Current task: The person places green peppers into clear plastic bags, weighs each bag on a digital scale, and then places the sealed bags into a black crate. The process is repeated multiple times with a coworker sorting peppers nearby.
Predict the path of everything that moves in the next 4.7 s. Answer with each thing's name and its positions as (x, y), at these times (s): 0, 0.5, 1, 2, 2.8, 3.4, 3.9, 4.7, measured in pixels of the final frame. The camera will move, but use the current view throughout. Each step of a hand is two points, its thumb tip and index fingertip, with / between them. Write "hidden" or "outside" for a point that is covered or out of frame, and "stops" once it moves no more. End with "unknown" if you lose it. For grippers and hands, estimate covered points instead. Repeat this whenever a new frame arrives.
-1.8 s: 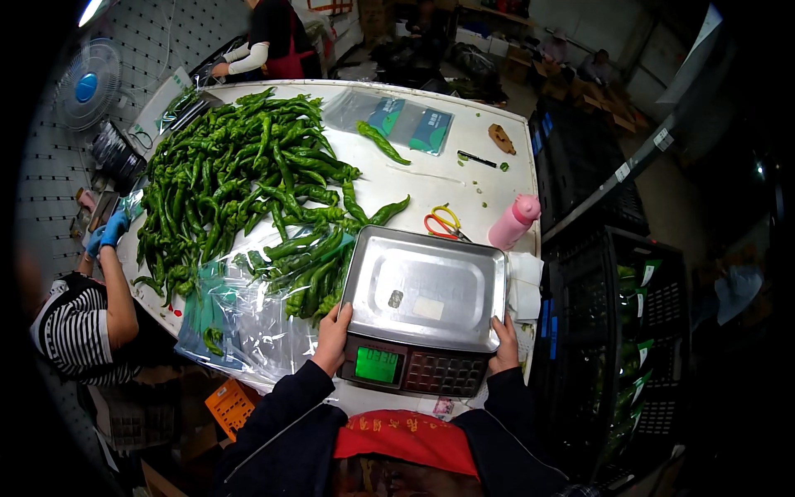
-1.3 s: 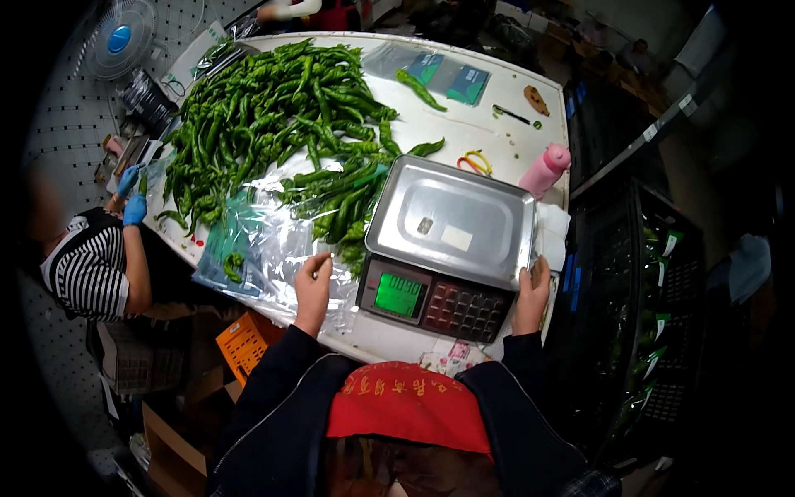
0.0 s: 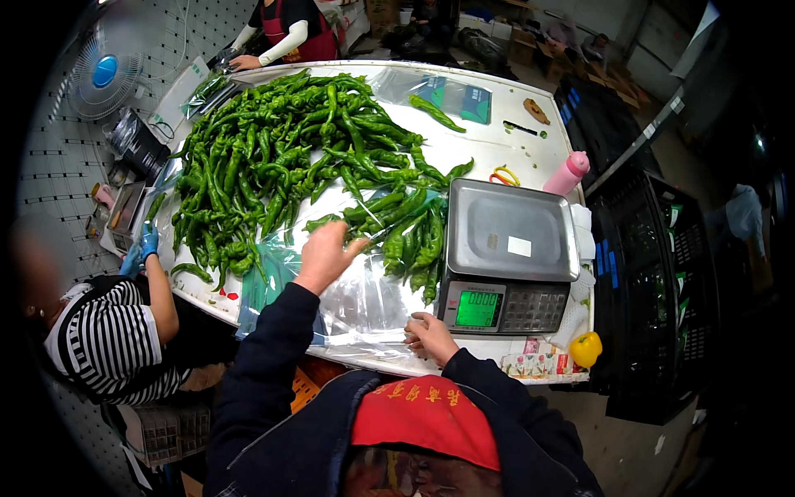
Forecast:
clear bag of green peppers: (410, 246) (394, 251) (401, 259) (515, 239) (521, 245) (528, 250) stops
left hand: (365, 242)/(343, 235) (373, 227)/(359, 247) (373, 245)/(358, 284) (462, 351)/(453, 307) (444, 352)/(452, 332) (455, 372)/(459, 376) (454, 379)/(460, 372) (465, 338)/(457, 349)
right hand: (408, 324)/(410, 318) (414, 313)/(405, 318) (435, 292)/(393, 279) (563, 315)/(558, 313) (547, 336)/(545, 332) (486, 374)/(486, 369) (495, 363)/(495, 358) (472, 381)/(479, 377)

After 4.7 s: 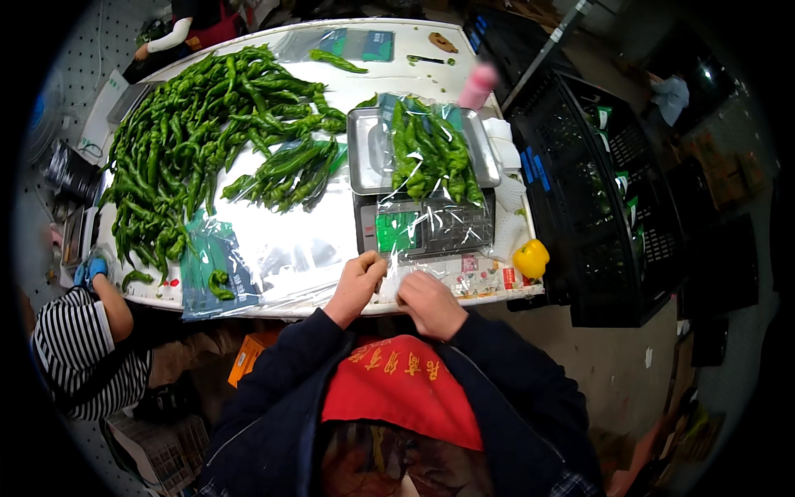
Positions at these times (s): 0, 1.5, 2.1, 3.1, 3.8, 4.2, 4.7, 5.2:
clear bag of green peppers: (429, 162) (490, 136) (448, 110) (423, 169) (431, 169) (423, 171) (424, 171) (427, 160)
left hand: (386, 262)/(382, 276) outside/(418, 2) (372, 98)/(385, 114) (431, 192)/(436, 164) (429, 190)/(431, 159) (368, 191)/(352, 162) (424, 187)/(404, 153) (395, 183)/(386, 147)
right hand: (404, 306)/(408, 300) (579, 28)/(546, 49) (524, 111)/(494, 104) (470, 183)/(478, 176) (512, 204)/(497, 202) (508, 262)/(490, 263) (451, 176)/(466, 169) (451, 159)/(443, 151)

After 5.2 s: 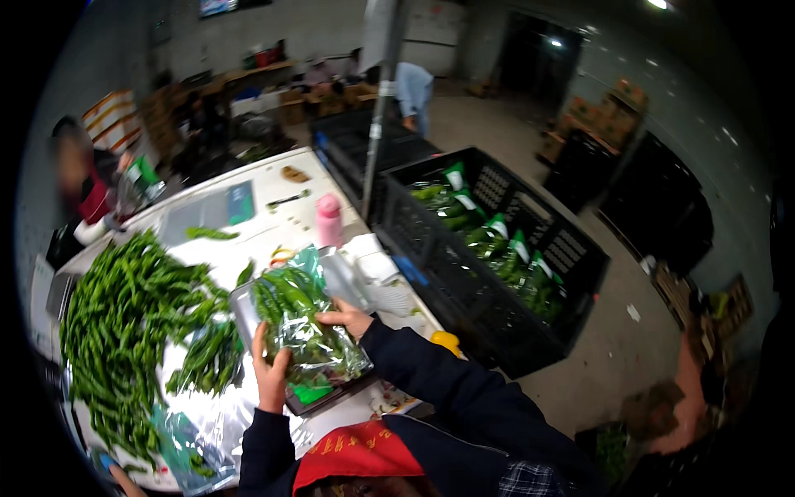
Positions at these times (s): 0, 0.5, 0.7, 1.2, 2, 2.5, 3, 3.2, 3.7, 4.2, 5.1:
clear bag of green peppers: (304, 321) (503, 224) (565, 188) (598, 195) (605, 222) (590, 224) (576, 204) (549, 161) (461, 217) (477, 199) hidden
left hand: (287, 352)/(269, 322) (362, 313)/(368, 284) (352, 317)/(360, 306) (382, 273)/(385, 270) (445, 210)/(435, 202) (461, 237)/(448, 223) (484, 247)/(483, 237) (487, 247)/(485, 239) (486, 246)/(484, 238) (470, 220)/(458, 211) (195, 404)/(178, 401)
right hand: (322, 313)/(319, 302) (544, 228)/(535, 222) (586, 190)/(584, 185) (622, 200)/(618, 197) (627, 231)/(624, 227) (612, 232)/(610, 227) (598, 209)/(596, 198) (572, 171)/(572, 157) (492, 197)/(482, 186) (507, 162)/(501, 157) (244, 392)/(255, 400)

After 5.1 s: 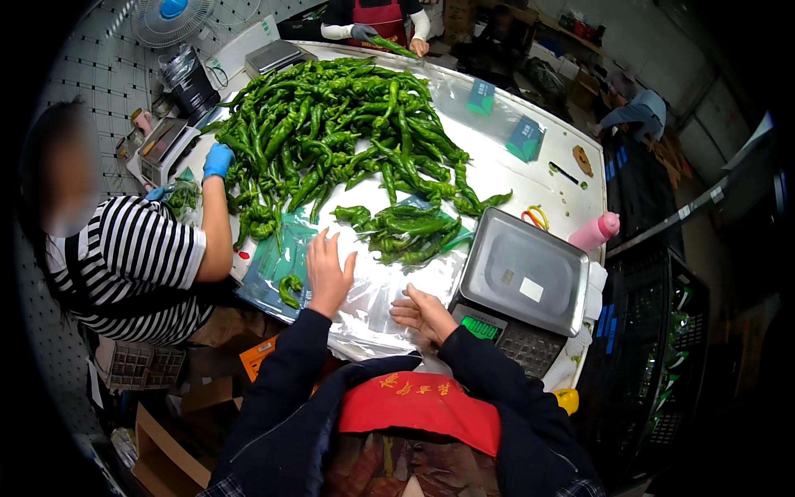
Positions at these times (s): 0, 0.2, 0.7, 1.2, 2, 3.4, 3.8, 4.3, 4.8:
clear bag of green peppers: (410, 236) (410, 236) (417, 258) (426, 234) (522, 277) (516, 277) (519, 269) (531, 271) (525, 272)
left hand: (354, 254)/(340, 237) (354, 239)/(339, 231) (376, 286)/(363, 301) (371, 265)/(379, 248) (441, 365)/(438, 340) (424, 362)/(418, 358) (440, 367)/(439, 355) (325, 206)/(311, 187) (341, 216)/(322, 201)
right hand: (410, 286)/(401, 294) (392, 264)/(387, 278) (416, 295)/(408, 303) (486, 268)/(472, 282) (526, 365)/(531, 347) (528, 344)/(521, 339) (529, 329)/(532, 309) (583, 325)/(580, 319) (556, 326)/(548, 325)

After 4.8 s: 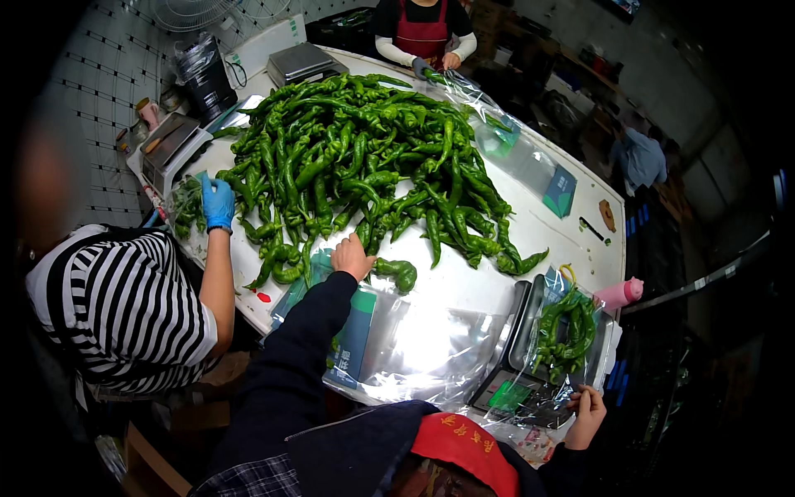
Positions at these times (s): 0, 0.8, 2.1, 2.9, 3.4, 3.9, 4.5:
clear bag of green peppers: (563, 338) (562, 341) (570, 335) (572, 352) (584, 357) (579, 356) (558, 340)
large long green pepper: (365, 232) (366, 232) (547, 339) (530, 483) (561, 391) (556, 324) (561, 324)
slender curved green pepper: hidden hidden (442, 303) (450, 327) stops
left hand: (373, 260)/(352, 240) (364, 257)/(357, 231) (413, 307)/(422, 287) (515, 423)/(514, 424) (547, 441)/(543, 443) (536, 443)/(530, 444) (472, 352)/(475, 343)
right hand: (587, 390)/(579, 388) (574, 385)/(564, 384) (558, 377)/(561, 366) outside/(541, 494) (534, 448)/(530, 437) (517, 362)/(550, 339) (510, 445)/(511, 439)

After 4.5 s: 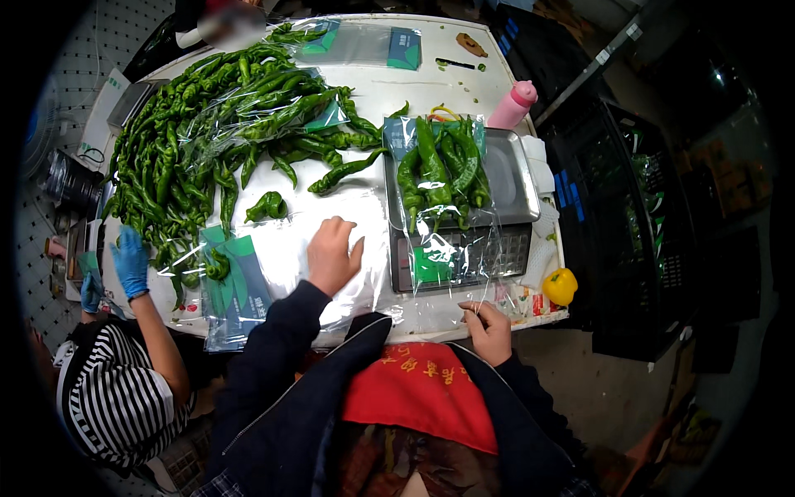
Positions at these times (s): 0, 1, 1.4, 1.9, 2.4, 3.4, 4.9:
slender curved green pepper: (345, 171) (345, 168) (447, 265) (511, 355) (481, 257) (483, 187) hidden
left hand: (358, 242)/(353, 231) (352, 208)/(345, 209) (427, 316)/(444, 307) (456, 309)/(458, 305) (471, 298)/(464, 300) (474, 299)/(478, 298) (422, 312)/(419, 322)
right hand: (469, 317)/(465, 310) (484, 326)/(476, 319) (480, 322)/(480, 289) (521, 394)/(512, 372) (471, 287)/(478, 263) (476, 216)/(477, 201) (516, 290)/(515, 283)

